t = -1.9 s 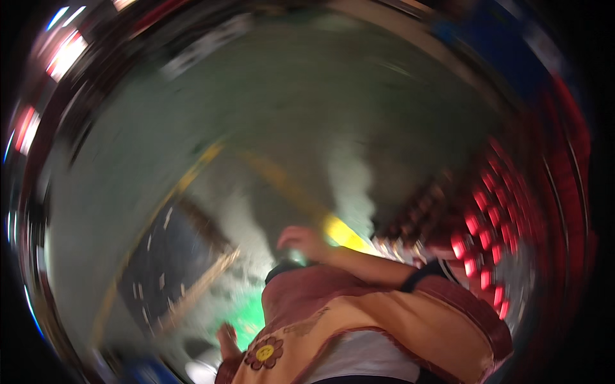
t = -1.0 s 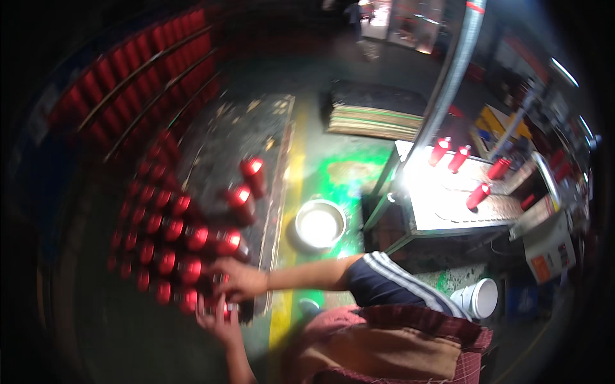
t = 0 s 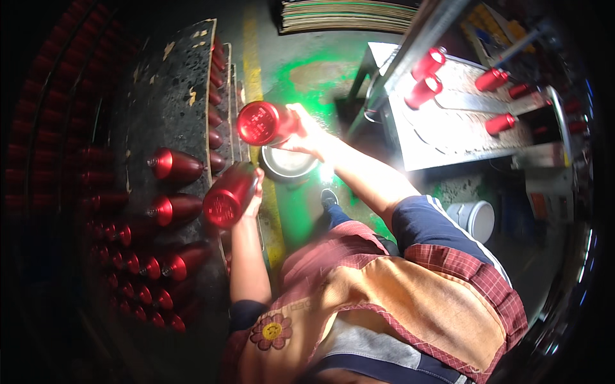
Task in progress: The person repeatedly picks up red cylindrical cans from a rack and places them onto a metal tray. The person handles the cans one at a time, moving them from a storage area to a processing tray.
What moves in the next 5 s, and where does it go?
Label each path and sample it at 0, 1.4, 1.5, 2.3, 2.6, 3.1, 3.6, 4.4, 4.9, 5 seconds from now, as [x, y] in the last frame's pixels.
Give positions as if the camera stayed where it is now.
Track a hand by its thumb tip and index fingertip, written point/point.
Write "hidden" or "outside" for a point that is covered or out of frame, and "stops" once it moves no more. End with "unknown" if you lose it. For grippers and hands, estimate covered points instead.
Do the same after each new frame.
red metal bottle: [267, 123] [532, 111] [531, 111] [545, 119] [546, 129] hidden hidden hidden hidden hidden
red metal bottle: [231, 195] [447, 112] [452, 111] [473, 117] [473, 117] hidden hidden hidden hidden hidden
red metal bottle: [176, 165] [176, 165] [176, 165] [176, 165] [176, 165] [176, 165] [143, 153] [229, 90] [256, 53] [246, 58]
red metal bottle: [176, 209] [176, 209] [176, 209] [176, 209] [176, 209] [176, 209] [152, 197] [198, 179] [211, 125] [202, 128]
left hand: [223, 175]/[238, 165] [533, 116]/[532, 105] [532, 117]/[534, 109] [527, 134]/[527, 131] [460, 166]/[458, 166] [210, 307]/[206, 296] [137, 196]/[118, 183] [135, 172]/[140, 155] [218, 98]/[230, 87] [217, 99]/[229, 88]
right hand: [286, 107]/[267, 111] [516, 108]/[518, 101] [515, 109]/[517, 101] [535, 115]/[539, 110] [510, 145]/[512, 142] [251, 220]/[237, 215] [134, 163]/[116, 158] [235, 44]/[234, 44] [275, 29]/[251, 38] [274, 31]/[250, 39]

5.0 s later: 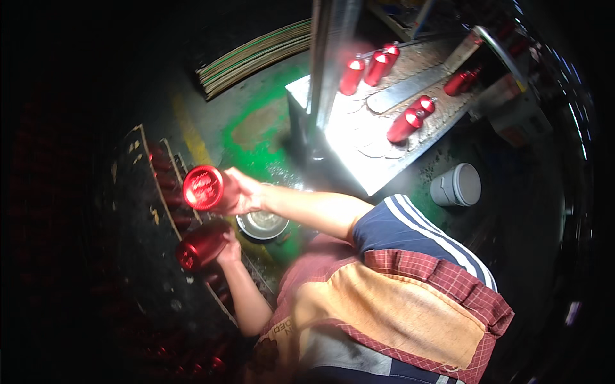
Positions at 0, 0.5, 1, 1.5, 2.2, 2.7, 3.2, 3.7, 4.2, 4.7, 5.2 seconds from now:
red metal bottle: [209, 189] [378, 193] [487, 173] [503, 140] [478, 62] [482, 66] [482, 66] hidden hidden hidden hidden
red metal bottle: [203, 245] [281, 247] [386, 166] [445, 114] [457, 71] [453, 78] [459, 92] [459, 92] hidden hidden hidden
red metal bottle: [227, 359] [227, 359] [227, 359] [227, 359] [227, 359] [227, 359] [227, 359] [227, 359] [227, 359] [217, 329] [221, 210]
red metal bottle: hidden hidden hidden hidden hidden hidden hidden hidden outside outside [249, 292]
left hand: [205, 228]/[209, 214] [349, 200]/[358, 196] [488, 196]/[485, 196] [474, 113]/[469, 108] [480, 68]/[480, 63] [473, 73]/[474, 67] [483, 122]/[483, 121] [442, 237]/[440, 233] outside outside [220, 297]/[220, 282]
right hand: [221, 168]/[205, 184] [405, 169]/[386, 172] [499, 170]/[493, 165] [517, 142]/[518, 141] [474, 58]/[476, 54] [497, 80]/[499, 76] [486, 123]/[485, 118] [444, 204]/[440, 203] [258, 349]/[241, 357] [224, 353]/[208, 352] [217, 192]/[212, 205]

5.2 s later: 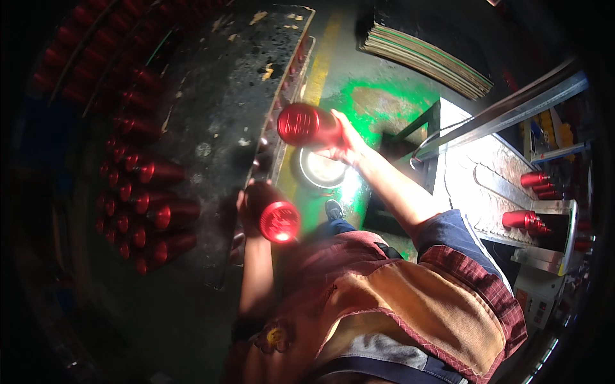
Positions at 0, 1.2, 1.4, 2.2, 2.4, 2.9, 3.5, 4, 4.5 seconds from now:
red metal bottle: [309, 127] [524, 217] [527, 210] hidden hidden hidden hidden hidden hidden
red metal bottle: [272, 213] [514, 215] [526, 212] hidden hidden hidden hidden hidden hidden
red metal bottle: [160, 173] [160, 173] [160, 173] [160, 173] [160, 173] [160, 236] [343, 103] [408, 156] [527, 226]
red metal bottle: [173, 213] hidden hidden hidden hidden [173, 260] [292, 162] [298, 164] [431, 215]
left hand: [239, 194]/[253, 181] [510, 208]/[514, 201] [521, 221]/[527, 218] [283, 271]/[280, 263] [165, 294]/[152, 290] [166, 270]/[151, 265] [285, 143]/[302, 137] [301, 144]/[313, 140] [448, 191]/[446, 183]
right hand: [334, 108]/[314, 115] [520, 214]/[525, 209] [523, 207]/[527, 203] [354, 250]/[347, 245] [209, 259]/[183, 252] [171, 240]/[154, 234] [357, 95]/[335, 98] [427, 141]/[412, 134] [525, 220]/[531, 216]

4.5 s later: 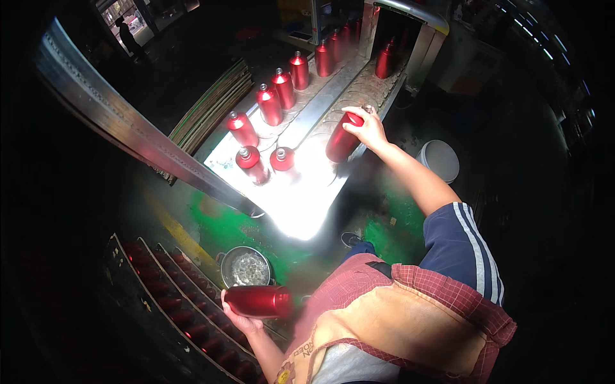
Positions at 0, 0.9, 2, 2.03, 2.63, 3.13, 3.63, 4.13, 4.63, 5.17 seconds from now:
red metal bottle: [346, 135] [375, 56] hidden hidden hidden hidden hidden hidden hidden hidden
red metal bottle: [258, 301] [363, 76] hidden hidden hidden hidden hidden hidden hidden hidden
red metal bottle: hidden hidden outside outside [205, 315] [222, 256] [156, 319] [158, 349] stops
red metal bottle: hidden hidden outside outside [246, 377] [227, 314] [190, 378] stops
red metal bottle: hidden hidden outside outside outside outside outside outside outside [204, 357]
left hand: [222, 303]/[224, 287] [361, 116]/[360, 110] outside outside outside [191, 317]/[191, 313] outside outside outside outside
right hand: [345, 127]/[343, 111] [391, 101]/[389, 97] outside outside [165, 339]/[168, 341] [187, 272]/[183, 280] [138, 347]/[128, 344] [155, 383]/outside outside [166, 366]/[162, 359]

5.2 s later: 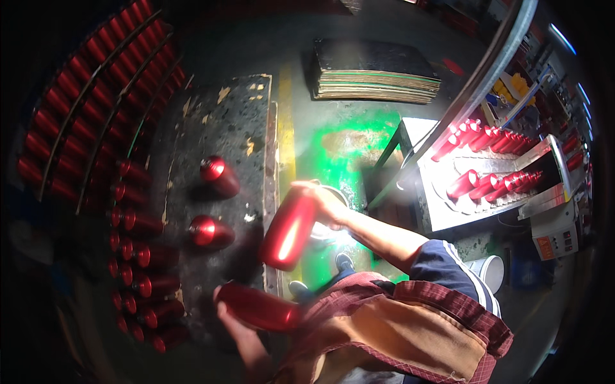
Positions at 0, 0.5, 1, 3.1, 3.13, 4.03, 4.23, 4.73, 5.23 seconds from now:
red metal bottle: [290, 228] [339, 176] [460, 229] [515, 167] [515, 167] [515, 167] [515, 167] [515, 167] hidden
red metal bottle: [259, 307] [281, 207] [322, 230] [502, 145] [502, 147] [509, 148] [511, 149] [511, 161] [511, 161]
left hand: [218, 305]/[218, 289] [306, 192]/[320, 186] [338, 199]/[351, 196] [520, 143]/[519, 138] [519, 144]/[518, 139] [520, 146]/[521, 141] [522, 146]/[522, 138] [536, 208]/[533, 205] [507, 273]/[504, 271]
right hand: [299, 195]/[288, 186] [390, 146]/[371, 152] [503, 210]/[499, 205] [527, 133]/[527, 127] [529, 136]/[530, 130] [542, 173]/[543, 169] [543, 180]/[544, 176] [537, 215]/[537, 210] [504, 273]/[502, 272]

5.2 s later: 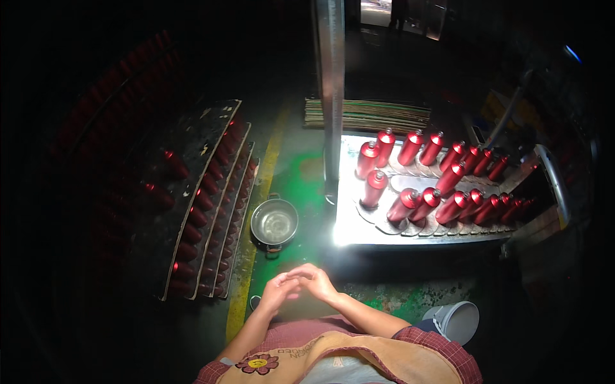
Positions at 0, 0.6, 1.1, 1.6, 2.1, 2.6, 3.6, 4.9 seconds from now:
red metal bottle: hidden [98, 195] [101, 182] [104, 183] [146, 157] [229, 128] [205, 134] hidden
red metal bottle: hidden [90, 244] [93, 236] [100, 252] [131, 213] [210, 171] [173, 186] hidden
left hand: [294, 279]/[297, 277] [98, 248]/[90, 243] [97, 235]/[92, 232] [96, 255]/[91, 252] [119, 206]/[127, 199] [216, 172]/[224, 168] [169, 173]/[177, 171] [108, 216]/[103, 213]
right hand: [297, 280]/[289, 274] [117, 213]/[108, 204] [107, 194]/[98, 188] [109, 195]/[101, 187] [161, 146]/[171, 140] [239, 130]/[230, 131] [222, 118]/[225, 118] [109, 209]/[101, 208]

